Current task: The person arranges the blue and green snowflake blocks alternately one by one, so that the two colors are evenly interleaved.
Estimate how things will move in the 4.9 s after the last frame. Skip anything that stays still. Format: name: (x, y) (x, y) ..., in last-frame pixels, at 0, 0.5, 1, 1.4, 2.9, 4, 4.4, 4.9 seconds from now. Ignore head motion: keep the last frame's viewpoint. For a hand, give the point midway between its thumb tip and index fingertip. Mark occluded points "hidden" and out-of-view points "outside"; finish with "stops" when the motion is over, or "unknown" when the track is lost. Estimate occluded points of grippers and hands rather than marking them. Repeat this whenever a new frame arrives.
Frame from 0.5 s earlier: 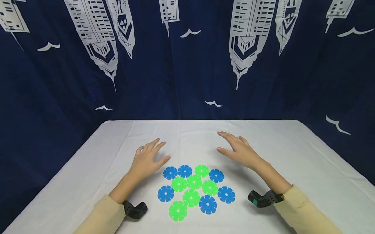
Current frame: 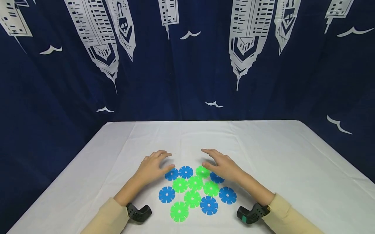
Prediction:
blue snowflake block: (171, 174) (171, 174) (171, 173) (171, 173) (158, 161) (151, 159) stops
green snowflake block: (203, 172) (203, 172) (203, 171) (203, 171) (204, 170) (202, 168) (200, 164) (193, 161)
left hand: (177, 160) (179, 168) (177, 172) (177, 172) (164, 159) (157, 159) stops
right hand: (206, 156) (205, 165) (206, 170) (206, 172) (207, 169) (204, 165) (205, 161) (198, 158)

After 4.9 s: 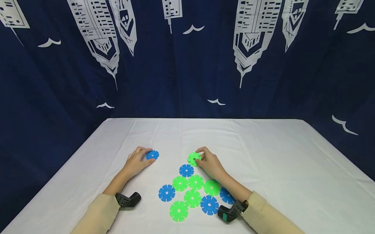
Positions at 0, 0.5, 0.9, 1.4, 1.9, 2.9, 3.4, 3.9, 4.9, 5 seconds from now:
green snowflake block: (195, 159) (191, 161) (188, 165) (180, 160) (169, 156) (166, 155) stops
blue snowflake block: (186, 170) (184, 173) (181, 177) stops
right hand: (200, 156) (197, 159) (193, 162) (185, 156) (175, 151) (172, 155) (172, 156) (173, 157) (186, 177) (185, 178)

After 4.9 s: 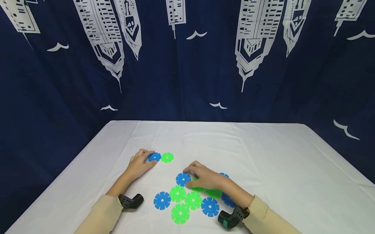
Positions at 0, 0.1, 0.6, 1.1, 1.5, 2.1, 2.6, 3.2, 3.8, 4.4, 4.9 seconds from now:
blue snowflake block: (183, 179) (183, 179) (184, 179) (182, 178) (184, 175) (186, 170) (187, 168) (183, 155) stops
right hand: (188, 179) (188, 180) (188, 179) (187, 177) (184, 175) (186, 168) (189, 165) (185, 152) (186, 153) (186, 157) (184, 157)

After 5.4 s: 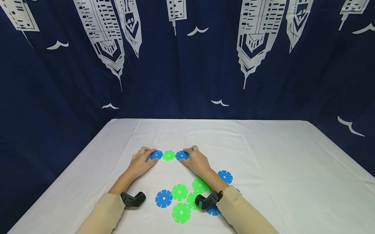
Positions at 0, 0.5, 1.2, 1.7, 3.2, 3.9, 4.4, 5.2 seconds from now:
right hand: (185, 155) (185, 155) (186, 149) (180, 151) (181, 190) (181, 185) (181, 192) (180, 188)

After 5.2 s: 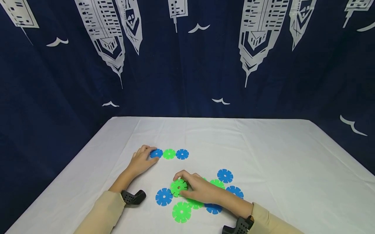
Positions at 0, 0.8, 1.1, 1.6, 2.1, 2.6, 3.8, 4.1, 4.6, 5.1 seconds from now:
green snowflake block: (179, 188) (183, 174) (187, 161) (197, 150) (198, 152) (196, 154) stops
right hand: (180, 187) (184, 171) (189, 157) (200, 147) (201, 150) (199, 153) (197, 153) (198, 147) (189, 145) (171, 178)

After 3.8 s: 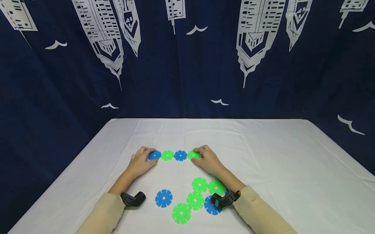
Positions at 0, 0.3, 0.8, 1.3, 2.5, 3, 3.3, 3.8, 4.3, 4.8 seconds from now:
blue snowflake block: (163, 198) (163, 198) (163, 198) (163, 198) (165, 201) (163, 201) (165, 201) (172, 178) (189, 154) (204, 150)
right hand: (196, 154) (197, 148) (188, 146) (170, 179) (166, 203) (163, 203) (165, 201) (173, 176) (192, 151) (207, 147)

